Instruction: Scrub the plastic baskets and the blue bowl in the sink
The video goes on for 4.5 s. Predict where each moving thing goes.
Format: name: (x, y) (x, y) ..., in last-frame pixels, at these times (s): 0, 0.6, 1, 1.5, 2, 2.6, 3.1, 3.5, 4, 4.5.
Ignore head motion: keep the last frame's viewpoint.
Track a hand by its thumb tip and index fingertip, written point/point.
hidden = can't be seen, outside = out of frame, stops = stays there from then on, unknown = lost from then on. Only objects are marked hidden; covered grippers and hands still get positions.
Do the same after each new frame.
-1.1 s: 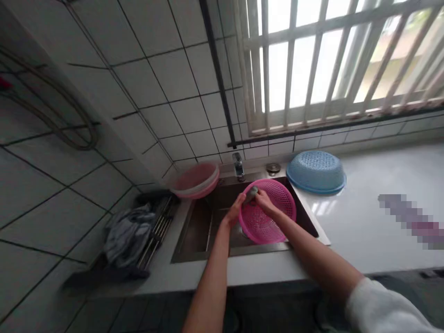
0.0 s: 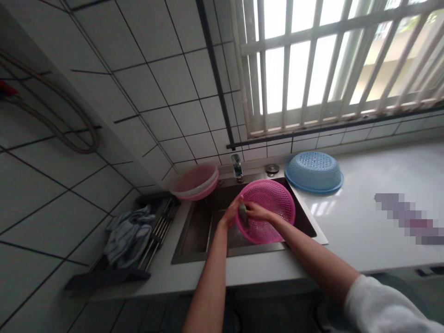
green scrubbing sponge: (243, 215) (251, 194) (244, 208) (243, 216) (243, 216) (245, 205) (243, 221) (248, 201) (250, 198) (252, 195)
right hand: (245, 211)/(244, 211) (250, 193)/(249, 195) (243, 209)/(243, 209) (244, 219)/(242, 218) (243, 217)/(242, 217) (245, 204)/(245, 205) (242, 222)/(240, 221) (247, 201)/(246, 201) unknown

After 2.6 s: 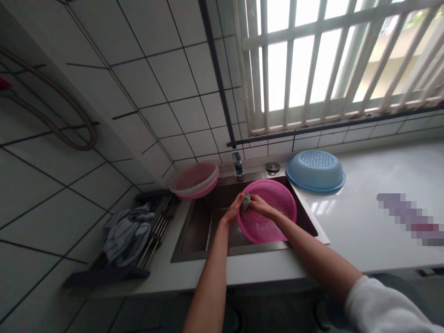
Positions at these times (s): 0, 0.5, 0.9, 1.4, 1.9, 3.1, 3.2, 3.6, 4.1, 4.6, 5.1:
green scrubbing sponge: (246, 203) (243, 219) (248, 200) (250, 197) (252, 193) (252, 193) (248, 197) (248, 196) (242, 218) (243, 218) (248, 200)
left hand: (244, 195)/(249, 196) (246, 198)/(242, 188) (245, 198)/(249, 193) (245, 196)/(251, 192) (243, 195)/(251, 193) (243, 194)/(251, 195) (242, 194)/(251, 195) (243, 195)/(249, 194) (238, 192)/(247, 194) (242, 193)/(249, 198) (243, 197)/(243, 189)
right hand: (245, 203)/(245, 204) (242, 221)/(240, 220) (248, 199)/(247, 199) unknown

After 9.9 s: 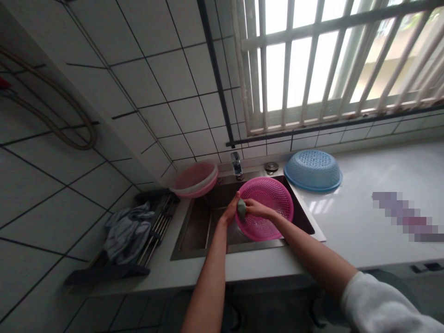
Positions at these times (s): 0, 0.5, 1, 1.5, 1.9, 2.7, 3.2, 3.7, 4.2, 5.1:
green scrubbing sponge: (241, 209) (242, 210) (248, 196) (254, 191) (242, 211) (248, 196) (249, 193) (252, 190) (250, 193) (242, 209)
left hand: (239, 193)/(249, 200) (240, 193)/(247, 197) (242, 196)/(239, 188) (245, 195)/(248, 191) (243, 195)/(248, 193) (243, 196)/(249, 192) (244, 195)/(249, 192) (243, 194)/(249, 191) (243, 195)/(247, 193) (240, 194)/(235, 189)
right hand: (240, 211)/(240, 212) (242, 211)/(241, 213) (247, 195)/(246, 196) (254, 189)/(252, 188) (243, 210)/(242, 211) (248, 195)/(247, 196) (250, 193)/(249, 194) (253, 189)/(252, 190) (249, 193)/(248, 194) (242, 210)/(242, 211)

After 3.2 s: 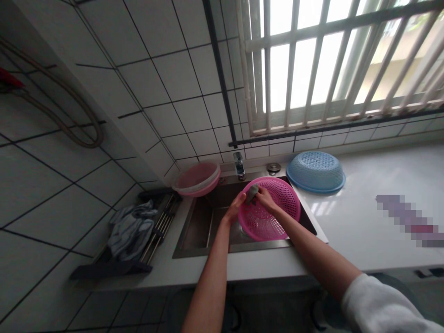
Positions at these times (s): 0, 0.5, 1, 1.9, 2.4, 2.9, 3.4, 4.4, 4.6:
green scrubbing sponge: (251, 193) (254, 190) (252, 193) (244, 209) (252, 192) (257, 189) (251, 192) (244, 204) (253, 192)
left hand: (246, 195)/(250, 192) (245, 194)/(250, 191) (245, 195)/(249, 192) (242, 194)/(237, 189) (244, 193)/(249, 192) stops
right hand: (251, 193)/(250, 194) (255, 189)/(254, 190) (251, 193)/(250, 194) (243, 209)/(243, 211) (251, 194)/(249, 194) (258, 189)/(256, 188) (255, 191)/(252, 190) (245, 204)/(243, 205) (253, 191)/(251, 191)

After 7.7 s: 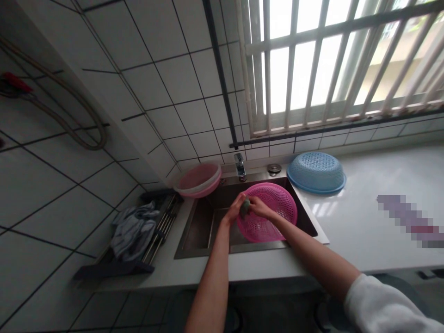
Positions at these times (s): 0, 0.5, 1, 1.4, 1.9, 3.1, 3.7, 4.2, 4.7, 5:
green scrubbing sponge: (245, 207) (241, 218) (243, 213) (249, 198) (251, 197) (258, 190) (251, 200) (250, 198) (248, 203) (254, 192)
right hand: (246, 205)/(245, 207) (242, 219)/(241, 220) (243, 216)/(242, 216) (249, 199)/(248, 200) (251, 196)/(249, 197) (260, 188)/(258, 188) (251, 200)/(249, 201) (249, 200)/(247, 201) (247, 203)/(246, 205) (255, 190)/(254, 193)

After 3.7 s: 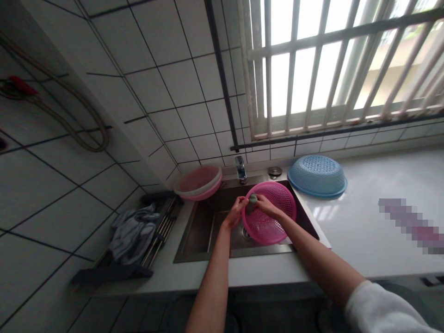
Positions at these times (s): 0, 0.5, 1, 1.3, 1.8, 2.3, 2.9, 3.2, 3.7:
green scrubbing sponge: (252, 203) (251, 201) (249, 206) (255, 195) (256, 196) (244, 217) (248, 206) (250, 201) (254, 197)
right hand: (252, 203)/(250, 204) (250, 203)/(248, 204) (248, 207)/(247, 208) (256, 193)/(255, 196) (256, 194)/(255, 195) (243, 219)/(244, 219) (249, 205)/(247, 205) (251, 204)/(248, 204) (253, 198)/(250, 197)

